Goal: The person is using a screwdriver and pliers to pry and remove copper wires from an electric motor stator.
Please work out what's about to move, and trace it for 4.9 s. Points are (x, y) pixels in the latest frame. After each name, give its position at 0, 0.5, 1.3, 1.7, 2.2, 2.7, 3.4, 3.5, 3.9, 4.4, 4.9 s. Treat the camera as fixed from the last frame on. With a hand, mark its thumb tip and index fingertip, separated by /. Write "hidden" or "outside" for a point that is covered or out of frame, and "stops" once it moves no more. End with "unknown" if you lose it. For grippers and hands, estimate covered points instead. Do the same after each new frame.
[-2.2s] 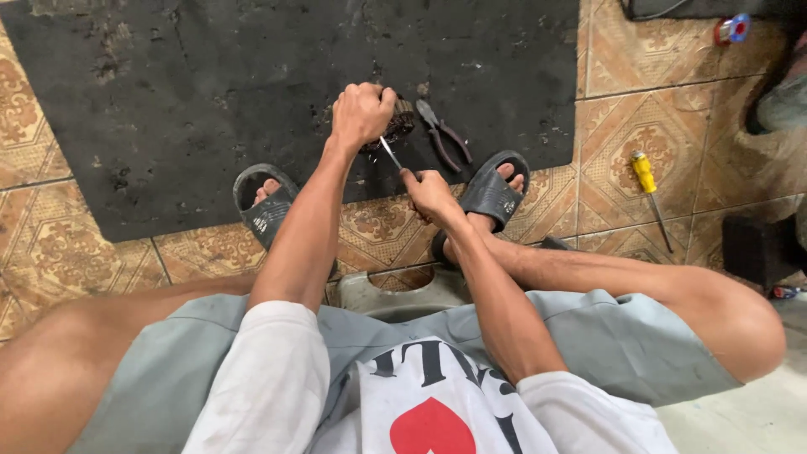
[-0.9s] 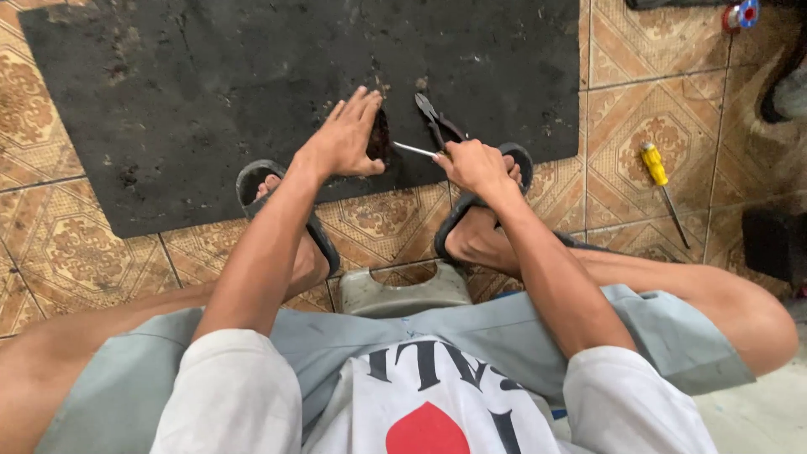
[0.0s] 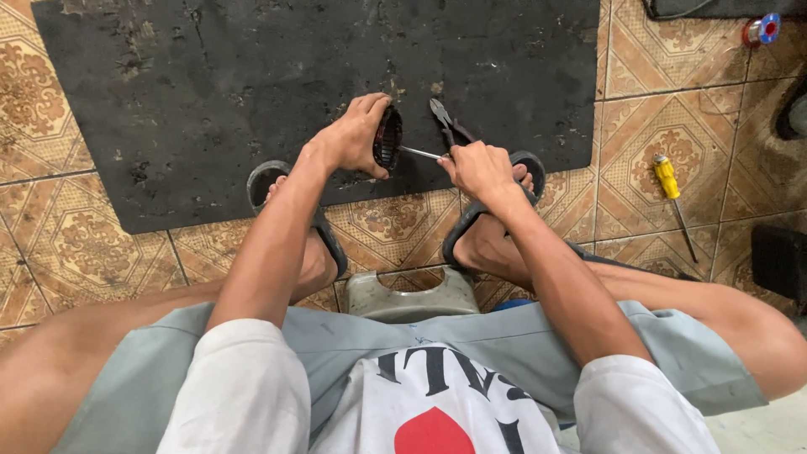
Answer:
dark round motor stator with copper windings: (385, 137) (384, 133) (385, 139) (383, 129) (406, 114) (396, 113) (400, 110) (399, 111) (405, 111) stops
yellow-handled screwdriver: (444, 159) (434, 154) (441, 170) (438, 159) (446, 175) (425, 176) stops
left hand: (385, 186)/(387, 102) (392, 183)/(387, 101) (392, 180)/(388, 105) (417, 127)/(372, 115) (412, 71)/(392, 96) (416, 92)/(389, 75) (421, 92)/(395, 72) stops
right hand: (443, 163)/(459, 166) (436, 162)/(451, 172) (437, 181)/(453, 178) (430, 162)/(447, 164) (446, 186)/(450, 185) (426, 184)/(435, 187) (426, 173)/(434, 181) (425, 171)/(433, 183) (426, 171)/(434, 193) (423, 179)/(433, 189) (424, 178)/(433, 195)

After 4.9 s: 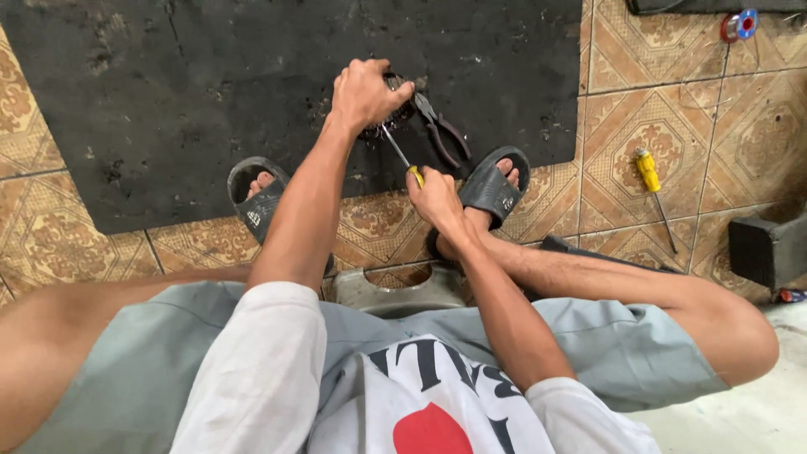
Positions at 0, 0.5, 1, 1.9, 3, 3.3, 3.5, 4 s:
dark round motor stator with copper windings: (392, 101) (390, 101) (390, 102) (381, 103) (383, 104) (383, 107) (379, 102) (366, 109)
yellow-handled screwdriver: (411, 168) (407, 166) (407, 165) (402, 161) (394, 161) (400, 156) (396, 163) (395, 172)
left hand: (411, 83)/(385, 63) (410, 85)/(384, 68) (410, 87)/(386, 71) (404, 89)/(381, 67) (403, 86)/(378, 66) (402, 88)/(377, 66) (397, 86)/(375, 64) (373, 87)/(344, 74)
right hand: (411, 173)/(420, 190) (406, 172)/(415, 186) (405, 173)/(415, 180) (405, 165)/(404, 184) (393, 164)/(402, 177) (401, 158)/(407, 176) (397, 169)/(404, 183) (400, 185)/(405, 176)

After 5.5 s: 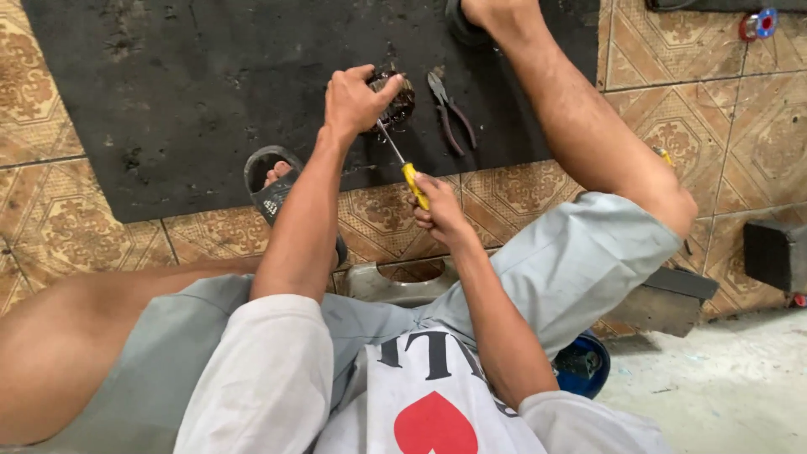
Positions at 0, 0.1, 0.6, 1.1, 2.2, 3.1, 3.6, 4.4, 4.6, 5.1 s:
yellow-handled screwdriver: (406, 165) (406, 168) (403, 165) (382, 170) (397, 174) (403, 161) stops
left hand: (400, 80)/(372, 68) (398, 79)/(370, 67) (393, 82)/(372, 83) (385, 81)/(364, 94) (407, 81)/(371, 84) (400, 71)/(372, 62) (400, 73)/(375, 66) (398, 74)/(374, 73) (399, 73)/(374, 71) (398, 74)/(372, 66)
right hand: (416, 175)/(414, 183) (418, 174)/(417, 187) (405, 173)/(410, 168) (374, 192)/(381, 185) (397, 189)/(413, 184) (406, 174)/(411, 155) stops

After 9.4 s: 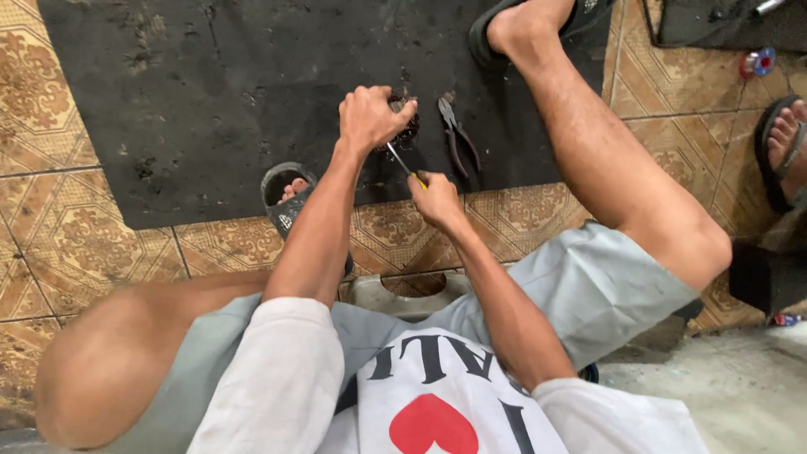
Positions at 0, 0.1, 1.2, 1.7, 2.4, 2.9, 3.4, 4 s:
dark round motor stator with copper windings: (396, 121) (393, 127) (394, 119) (393, 117) (396, 124) (396, 109) (377, 142) (370, 143)
yellow-handled screwdriver: (411, 175) (410, 181) (414, 175) (412, 171) (411, 182) (372, 237) (456, 174) (429, 159)
left hand: (415, 103)/(394, 107) (411, 102)/(391, 109) (411, 99)/(384, 86) (411, 95)/(384, 94) (415, 115)/(387, 117) (414, 136)/(398, 117) (389, 181)/(376, 88) (370, 187)/(375, 102)
right hand: (411, 178)/(417, 174) (409, 183)/(414, 177) (413, 179)/(422, 173) (412, 174)/(420, 170) (411, 196)/(420, 185) (379, 256)/(394, 254) (458, 190)/(469, 178) (430, 166)/(444, 163)

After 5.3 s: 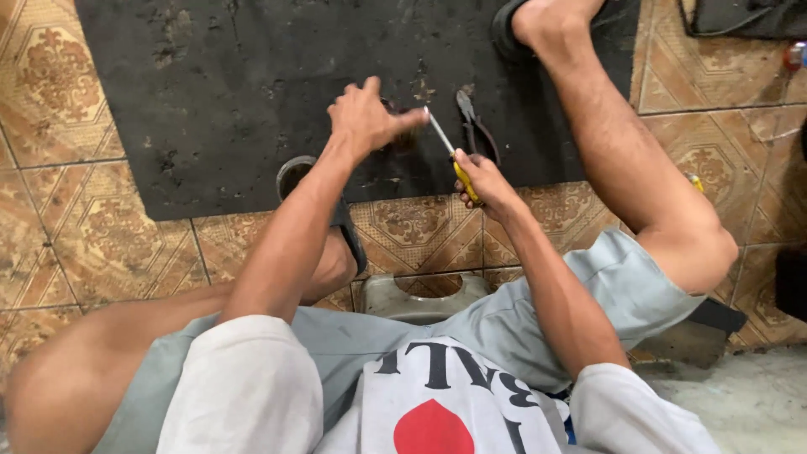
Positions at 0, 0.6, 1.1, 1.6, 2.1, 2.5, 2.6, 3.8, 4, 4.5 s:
dark round motor stator with copper windings: (390, 124) (408, 110) (411, 106) (408, 108) (407, 103) stops
yellow-handled screwdriver: (454, 156) (431, 169) (423, 165) (422, 160) (421, 153) (421, 165) (419, 166) (474, 158) (438, 178) (423, 166)
left hand: (422, 117)/(377, 90) (424, 80)/(399, 93) (424, 76)/(402, 97) (418, 66)/(398, 91) (418, 70)/(402, 85) stops
right hand: (460, 151)/(458, 167) (431, 176)/(435, 180) (425, 167)/(429, 188) (421, 160)/(428, 182) (419, 155)/(425, 177) (415, 170)/(422, 182) (417, 175)/(422, 182) (462, 173)/(458, 164) (431, 187)/(441, 174) (420, 172)/(427, 164)

